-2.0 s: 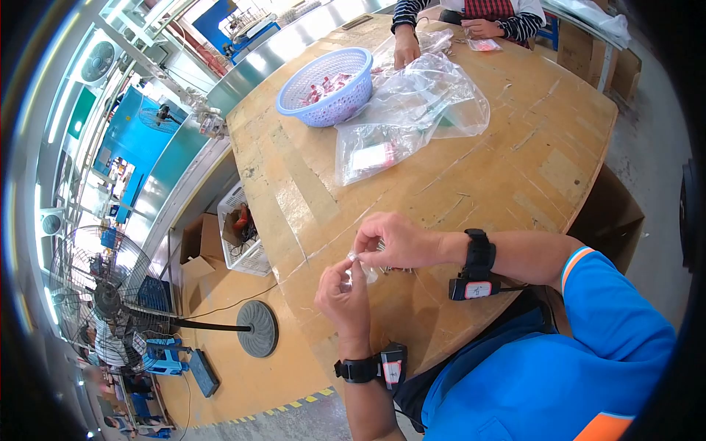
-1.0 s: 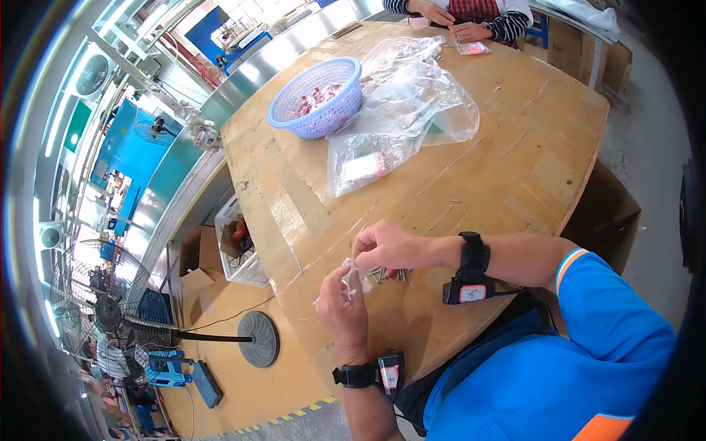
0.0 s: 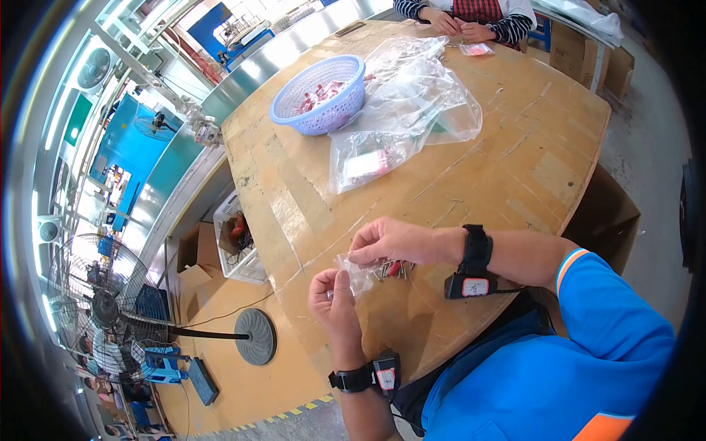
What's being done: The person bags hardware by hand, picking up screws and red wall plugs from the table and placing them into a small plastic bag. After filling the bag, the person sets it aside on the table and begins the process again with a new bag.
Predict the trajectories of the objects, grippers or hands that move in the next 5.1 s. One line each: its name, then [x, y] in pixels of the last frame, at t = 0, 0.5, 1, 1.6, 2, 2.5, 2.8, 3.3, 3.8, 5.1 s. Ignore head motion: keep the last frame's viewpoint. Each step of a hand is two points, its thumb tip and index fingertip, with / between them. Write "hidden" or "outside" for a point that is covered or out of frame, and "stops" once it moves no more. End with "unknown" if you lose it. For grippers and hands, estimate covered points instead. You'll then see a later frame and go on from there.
red wall plug: [394, 268] [394, 268] [394, 268] [394, 268] [394, 268] [391, 273] [366, 249] [372, 263] [378, 276] [368, 271]
left hand: [339, 270]/[341, 275] [334, 271]/[337, 278] [337, 273]/[338, 276] [357, 274]/[355, 276] [360, 274]/[356, 275] [358, 275]/[355, 274] [365, 275]/[360, 274] [367, 276]/[363, 273] [361, 275]/[356, 273] [355, 274]/[350, 275]
right hand: [352, 259]/[354, 262] [362, 237]/[370, 238] [416, 250]/[409, 248] [392, 269]/[395, 263] [399, 261]/[399, 256] [397, 277]/[398, 268] [375, 254]/[377, 246] [365, 266]/[345, 261] [359, 268]/[324, 251] [419, 256]/[418, 255]

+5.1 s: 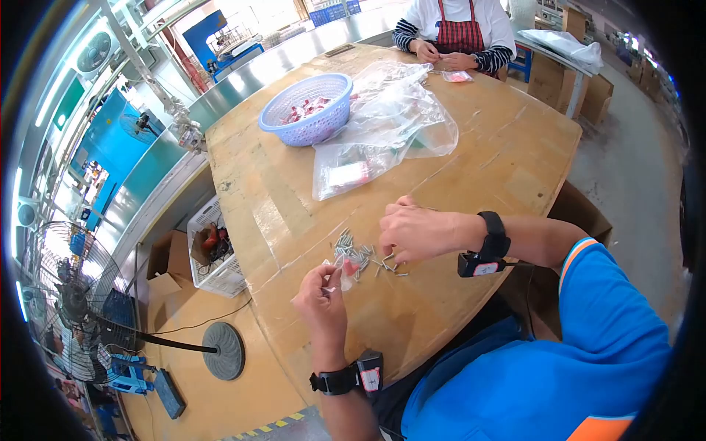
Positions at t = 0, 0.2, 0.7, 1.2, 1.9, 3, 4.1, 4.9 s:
few silver screws: [388, 257] [392, 258] [390, 257] [385, 254] hidden hidden [341, 260] hidden
right hand: [398, 256]/[397, 255] [406, 260]/[404, 259] [405, 256]/[408, 253] [393, 260]/[389, 254] [391, 256]/[395, 252] [409, 266]/[410, 261] [353, 262]/[347, 260] [358, 257]/[351, 257]

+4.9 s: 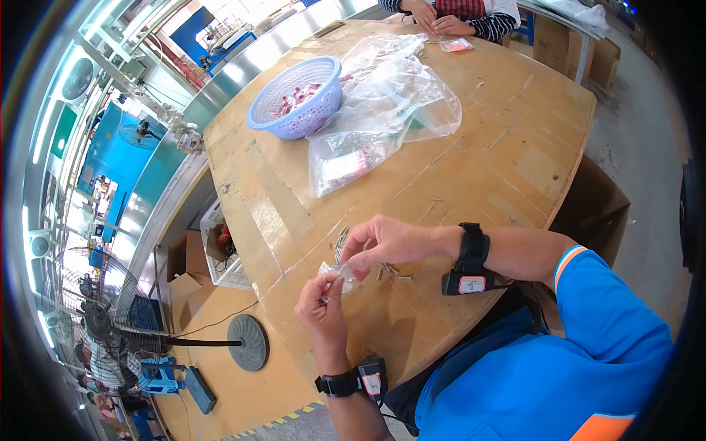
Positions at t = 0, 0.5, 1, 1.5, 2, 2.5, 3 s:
left hand: [337, 278]/[334, 278] [337, 275]/[335, 271] [334, 275]/[340, 278] [339, 277]/[339, 277] [336, 281]/[338, 287] [352, 275]/[357, 270] [346, 278]/[346, 283]

